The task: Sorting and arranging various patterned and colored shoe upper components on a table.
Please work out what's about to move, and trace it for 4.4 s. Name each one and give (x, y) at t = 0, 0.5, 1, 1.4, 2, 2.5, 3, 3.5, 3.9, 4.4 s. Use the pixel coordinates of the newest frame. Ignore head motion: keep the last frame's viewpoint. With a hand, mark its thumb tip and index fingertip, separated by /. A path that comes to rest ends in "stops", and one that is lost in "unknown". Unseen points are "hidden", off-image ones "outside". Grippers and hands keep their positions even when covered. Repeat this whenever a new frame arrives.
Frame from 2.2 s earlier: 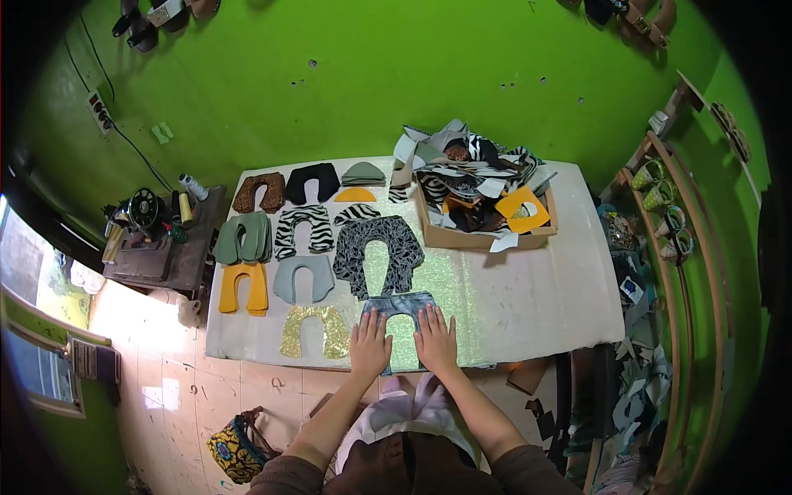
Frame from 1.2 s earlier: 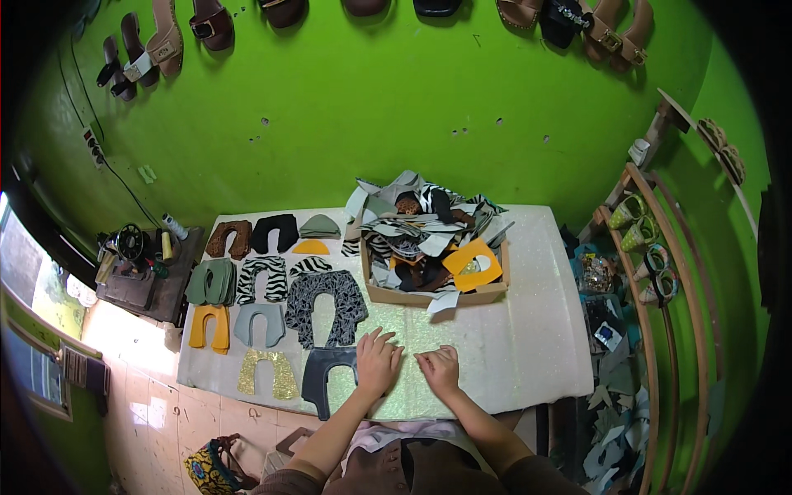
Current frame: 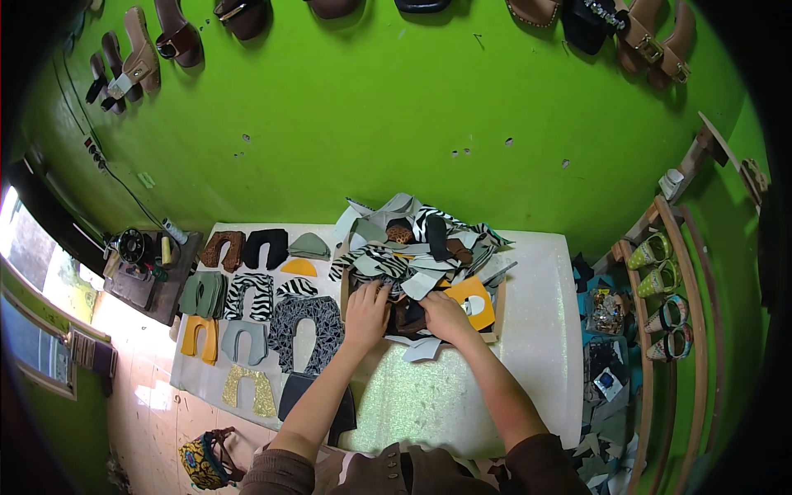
black patterned semicircular fabric pieces: hidden hidden (419, 293) (424, 292) (424, 313) (430, 329) (427, 328) (424, 331) (425, 338) (427, 342)
left hand: (387, 307)/(388, 286) (394, 292)/(393, 272) (400, 306)/(403, 290) (399, 312)/(395, 301) (407, 322)/(416, 318) (413, 334)/(420, 336) (404, 330)/(414, 337) (398, 327)/(410, 332) (402, 332)/(414, 335) (410, 339)/(421, 342)
right hand: (429, 312)/(420, 301) (435, 285)/(429, 271) (435, 293)/(434, 283) (452, 306)/(458, 298) (427, 345)/(431, 327) (442, 333)/(452, 322) (440, 346)/(440, 338) (453, 341)/(454, 330) (445, 345)/(444, 327) (442, 343)/(441, 324)

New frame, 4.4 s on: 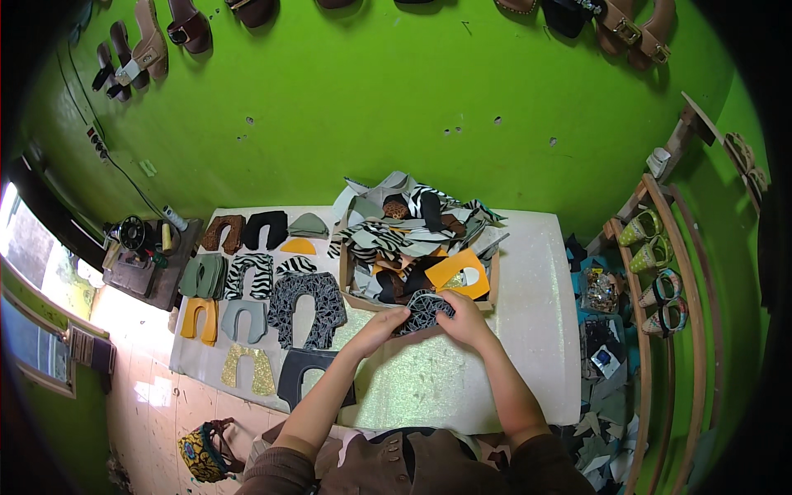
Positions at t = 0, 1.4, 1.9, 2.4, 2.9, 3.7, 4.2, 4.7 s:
black patterned semicircular fabric pieces: (424, 313) (349, 335) (302, 345) (297, 349) (293, 350) (331, 359) (296, 355) (247, 351)
left hand: (407, 309)/(418, 314) (331, 343)/(334, 336) (283, 352)/(286, 347) (257, 366)/(253, 347) (250, 362)/(245, 345) (314, 365)/(315, 357) (284, 365)/(282, 356) (241, 361)/(241, 349)
right hand: (439, 313)/(437, 295) (366, 341)/(368, 332) (328, 352)/(331, 345) (325, 357)/(326, 349) (320, 359)/(323, 351) (359, 368)/(364, 360) (322, 362)/(326, 350) (270, 364)/(271, 349)

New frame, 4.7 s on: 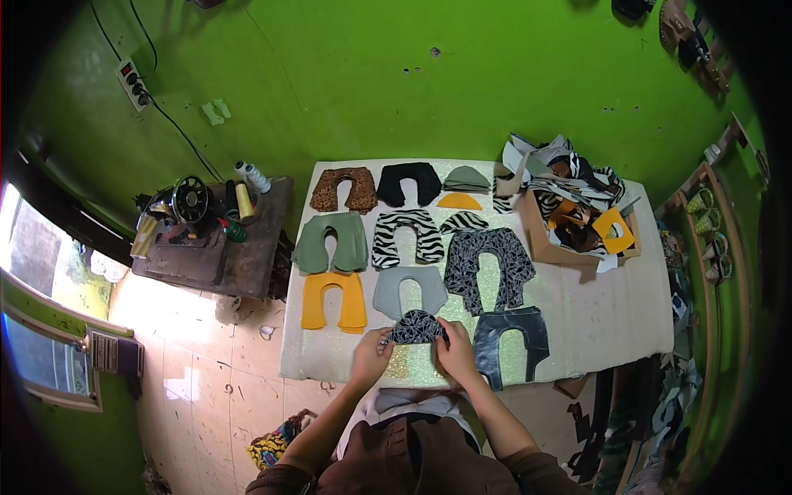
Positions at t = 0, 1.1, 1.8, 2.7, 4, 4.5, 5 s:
black patterned semicircular fabric pieces: (416, 328) (339, 346) stops
left hand: (393, 343)/(389, 329) (356, 368)/(350, 346) (401, 356)/(395, 335) (398, 344)/(394, 330) (463, 317)/(469, 301) (471, 333)/(469, 312) (477, 342)/(466, 318)
right hand: (439, 339)/(440, 320) (366, 368)/(363, 348) (431, 346)/(432, 324) (447, 331)/(450, 319) (503, 308)/(494, 303) (512, 327)/(513, 306) (500, 333)/(503, 312)

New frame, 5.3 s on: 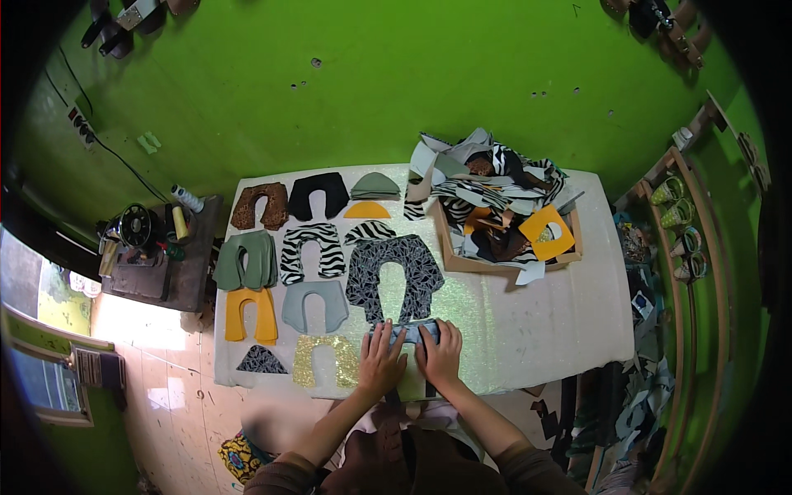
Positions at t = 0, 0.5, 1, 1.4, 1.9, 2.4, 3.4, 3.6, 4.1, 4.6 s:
yellow U-shaped shoe upper: hidden hidden (483, 218) (486, 223) (491, 205) (505, 213) (508, 225) (513, 226) (519, 226) (526, 230)
left hand: (405, 356)/(401, 331) (461, 325)/(456, 298) (482, 275)/(475, 253) (471, 234)/(467, 228) (484, 215)/(475, 197) (494, 220)/(490, 215) (479, 217)/(490, 213) (484, 214)/(494, 208) (502, 203)/(505, 200) (506, 195)/(517, 202)
right hand: (420, 345)/(425, 326) (474, 318)/(474, 303) (516, 266)/(514, 256) (502, 231)/(494, 225) (507, 194)/(496, 181) (501, 219)/(498, 209) (542, 215)/(540, 215) (549, 223)/(549, 216) (552, 214)/(550, 209) (557, 219)/(550, 216)

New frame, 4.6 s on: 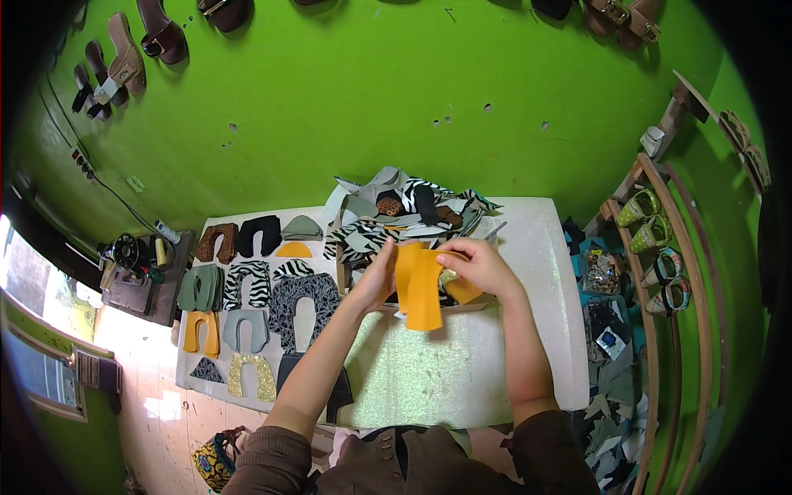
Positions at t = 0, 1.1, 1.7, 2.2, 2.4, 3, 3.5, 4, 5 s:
yellow U-shaped shoe upper: (407, 271) (383, 285) (275, 309) (217, 334) (209, 333) (206, 332) stops
yellow U-shaped shoe upper: (437, 277) (386, 284) (278, 309) (220, 334) (211, 333) (208, 332) (202, 326) stops
left hand: (387, 236)/(413, 242) (366, 271)/(373, 263) (264, 303)/(269, 296) (212, 338)/(215, 332) (204, 338)/(208, 339) (200, 330)/(199, 327) (210, 337)/(192, 318) (211, 338)/(196, 319) (209, 338)/(198, 323)
right hand: (439, 258)/(438, 255) (416, 283)/(413, 273) (296, 298)/(294, 298) (236, 330)/(235, 333) (230, 336)/(228, 335) (227, 333)/(229, 323) (216, 345)/(210, 336) (219, 350)/(212, 338) (216, 347)/(216, 327)

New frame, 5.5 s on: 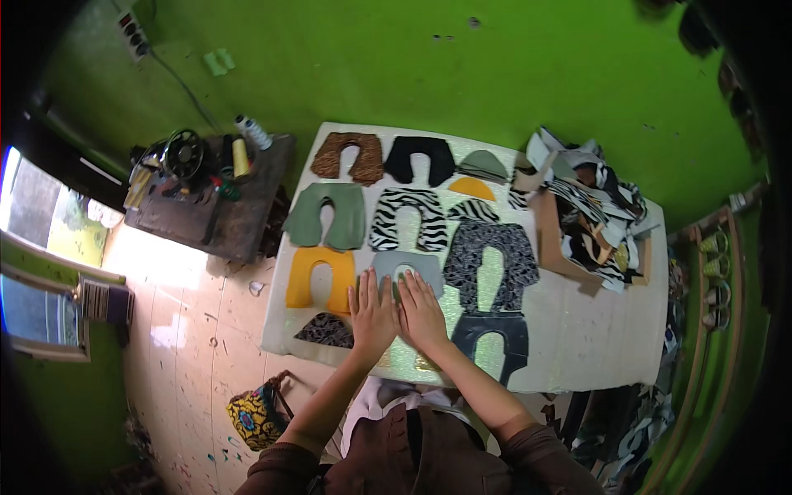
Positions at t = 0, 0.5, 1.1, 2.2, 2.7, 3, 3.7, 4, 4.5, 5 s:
yellow U-shaped shoe upper: hidden (596, 241) (596, 241) (594, 235) (610, 229) (595, 258) (576, 265) (570, 279) (575, 276) (556, 299)
left hand: (393, 303)/(387, 277) (515, 311)/(515, 287) (590, 291)/(592, 271) (587, 237)/(588, 230) (603, 219)/(599, 219) (594, 256)/(591, 249) (567, 250)/(573, 247) (561, 268)/(569, 264) (561, 269)/(572, 260) (541, 293)/(543, 273)
right hand: (401, 304)/(403, 280) (523, 316)/(526, 296) (596, 297)/(597, 280) (605, 245)/(601, 237) (632, 233)/(628, 228) (613, 248)/(609, 245) (596, 269)/(587, 257) (590, 279)/(582, 266) (594, 278)/(586, 265) (580, 303)/(569, 284)

